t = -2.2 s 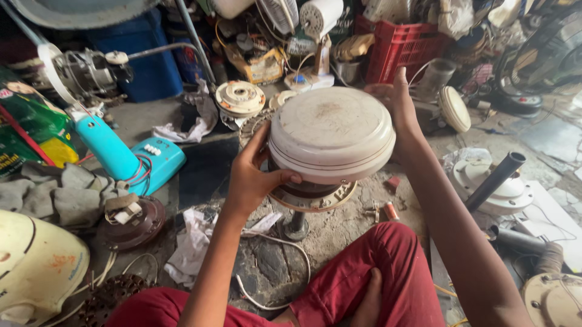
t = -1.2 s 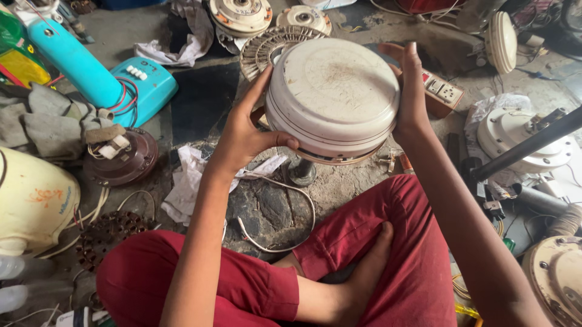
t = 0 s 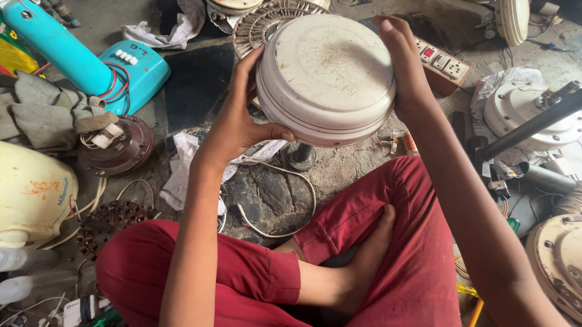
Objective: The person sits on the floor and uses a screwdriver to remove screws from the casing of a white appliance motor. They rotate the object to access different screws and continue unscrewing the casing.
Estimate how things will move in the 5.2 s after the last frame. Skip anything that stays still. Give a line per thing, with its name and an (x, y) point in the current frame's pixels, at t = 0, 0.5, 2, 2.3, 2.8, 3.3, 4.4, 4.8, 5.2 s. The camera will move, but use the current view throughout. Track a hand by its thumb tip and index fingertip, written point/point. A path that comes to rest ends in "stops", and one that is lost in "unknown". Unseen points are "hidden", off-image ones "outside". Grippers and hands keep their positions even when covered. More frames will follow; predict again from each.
white round fan motor: (326, 80) (325, 80) (319, 83) (322, 73) (473, 184) (414, 210) (365, 232) (361, 245) (377, 225)
left hand: (294, 143)/(263, 48) (274, 106)/(254, 52) (264, 51)/(272, 51) (261, 39)/(269, 34) (411, 254)/(419, 165) (350, 191)/(374, 184) (376, 260)/(331, 217) (334, 243)/(324, 228) (384, 255)/(347, 211)
right hand: (388, 28)/(379, 14) (360, 46)/(372, 15) (374, 40)/(358, 53) (390, 28)/(373, 37) (549, 105)/(490, 92) (473, 183)/(438, 159) (450, 155)/(460, 141) (421, 148)/(434, 131) (440, 137)/(449, 124)

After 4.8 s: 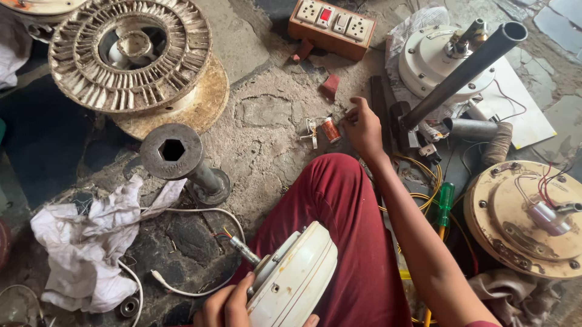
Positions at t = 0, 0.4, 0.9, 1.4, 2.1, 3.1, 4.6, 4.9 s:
white round fan motor: (291, 277) (290, 275) (278, 295) (277, 288) (277, 288) (276, 294) (278, 308) (293, 302)
small dark screw: hidden hidden (275, 278) (274, 266) hidden hidden hidden hidden
left hand: (260, 287)/(245, 272) (306, 305)/(250, 271) (300, 314)/(241, 281) (302, 313)/(244, 278) (303, 314)/(245, 279) (305, 316)/(234, 273) (282, 303)/(250, 272) (268, 294)/(254, 290)
right hand: (344, 123)/(352, 101) (355, 115)/(361, 98) (287, 277)/(271, 240) (284, 261)/(276, 222) (282, 269)/(272, 235) (275, 269)/(271, 233) (268, 272)/(275, 244) (409, 213)/(410, 213)

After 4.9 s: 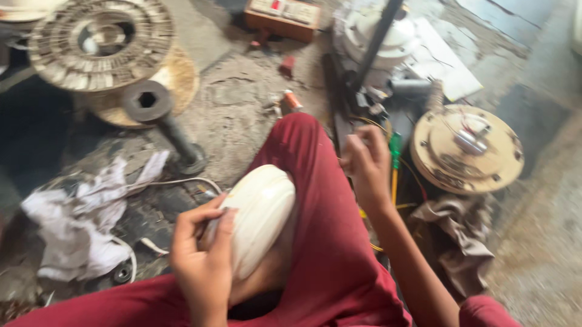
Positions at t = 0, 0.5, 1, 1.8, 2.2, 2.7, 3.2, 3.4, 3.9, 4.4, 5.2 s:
white round fan motor: (255, 218) (248, 210) (236, 220) (228, 221) stops
small yellow screwdriver: (364, 214) (326, 205) (230, 180) (118, 215) (82, 243) (44, 280) (77, 244) (84, 238) (80, 250) (83, 248) (73, 262)
small dark screw: hidden hidden (211, 211) (191, 219) (174, 231) (153, 248) (171, 233) (176, 228) (191, 219) stops
left hand: (231, 213)/(219, 211) (205, 204)/(203, 196) (229, 221)/(205, 203) (228, 220)/(206, 195) (229, 219)/(206, 194) (248, 227)/(194, 191) (247, 226)/(199, 192) (246, 225)/(200, 196) (209, 216)/(200, 198) (209, 212)/(201, 204) (216, 215)/(197, 203)
right hand: (353, 141)/(355, 142) (371, 199)/(368, 191) (278, 148)/(280, 91) (195, 166)/(181, 122) (176, 193)/(124, 160) (144, 225)/(101, 216) (150, 214)/(114, 183) (159, 207)/(122, 174) (162, 221)/(132, 194) (166, 214)/(129, 192) (165, 217)/(136, 189)

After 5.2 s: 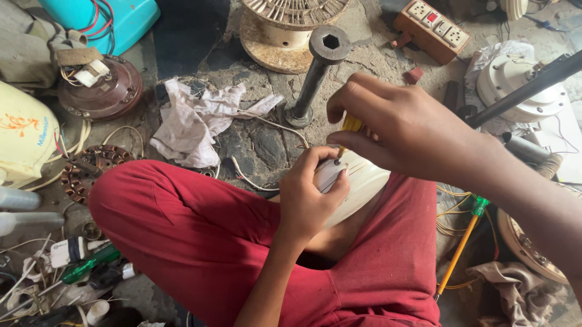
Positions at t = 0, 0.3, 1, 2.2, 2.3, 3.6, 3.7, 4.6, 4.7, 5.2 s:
white round fan motor: (351, 183) (350, 185) (351, 187) (355, 185) (354, 185) (353, 187) (351, 190) (363, 183) (361, 177) (333, 232)
small yellow screwdriver: (349, 129) (346, 132) (351, 134) (350, 133) (352, 134) (346, 132) (351, 135) (488, 142) (465, 159) (443, 176)
small dark screw: (337, 162) (338, 162) (340, 163) hidden hidden (342, 166) (342, 168) (334, 177) (331, 174) hidden
left hand: (344, 171)/(334, 153) (335, 170)/(334, 155) (334, 166)/(335, 156) (340, 171)/(337, 160) (341, 170)/(336, 160) (335, 172)/(336, 162) (335, 170)/(336, 162) (371, 206)/(343, 151) (365, 207)/(332, 155) (328, 275)/(298, 209)
right hand: (344, 144)/(341, 111) (336, 148)/(337, 115) (353, 150)/(344, 122) (342, 146)/(334, 120) (346, 151)/(333, 124) (354, 145)/(337, 121) (354, 143)/(341, 113) (470, 132)/(472, 127) (442, 162)/(441, 154) (378, 229)/(366, 179)

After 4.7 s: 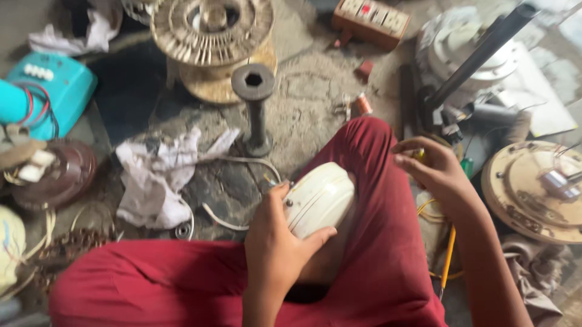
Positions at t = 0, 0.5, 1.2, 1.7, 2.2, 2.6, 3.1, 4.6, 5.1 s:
white round fan motor: (318, 200) (306, 258) (303, 252) (322, 228) (314, 239) (313, 235) (317, 229) (318, 232) (314, 234)
small yellow screwdriver: (418, 154) (398, 179) (358, 227) (391, 188) (387, 85) (376, 107) (369, 129) (343, 195) (342, 209)
orange thread spool: (363, 104) (363, 104) (363, 104) (363, 104) (363, 104) (351, 97) stops
scrap of white string: (345, 108) (345, 108) (345, 108) (345, 108) (345, 108) (337, 105) (337, 85) stops
left hand: (329, 228)/(285, 185) (305, 307)/(259, 250) (304, 290)/(251, 250) (326, 265)/(292, 202) (268, 243)/(268, 230) (278, 246)/(269, 227) (286, 246)/(262, 215) (336, 255)/(295, 215) (336, 254)/(295, 214)
right hand: (398, 162)/(397, 153) (353, 240)/(332, 193) (342, 267)/(316, 211) (380, 204)/(363, 173) (377, 90)/(383, 80) (368, 113)/(363, 100) (364, 132)/(363, 123) (331, 219)/(321, 208) (325, 222)/(315, 210)

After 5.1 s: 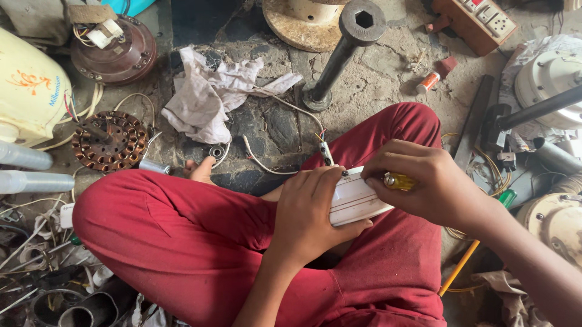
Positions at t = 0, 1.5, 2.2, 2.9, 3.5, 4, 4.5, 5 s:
white round fan motor: (355, 196) (353, 194) (352, 192) (354, 197) (366, 203) (367, 202) (365, 200) (361, 204)
small yellow screwdriver: (397, 181) (399, 171) (399, 168) (459, 162) (437, 169) (433, 171) (412, 163) (407, 164)
left hand: (369, 223)/(342, 170) (364, 222)/(340, 170) (364, 221)/(339, 166) (370, 192)/(359, 168) (364, 184)/(366, 173) (362, 183)/(366, 175) (359, 179)/(362, 167) (359, 176)/(361, 163)
right hand: (373, 188)/(367, 172) (366, 188)/(375, 164) (364, 181)/(378, 157) (475, 138)/(478, 132) (427, 177)/(463, 141) (427, 185)/(454, 156) (413, 181)/(421, 144) (393, 176)/(394, 152)

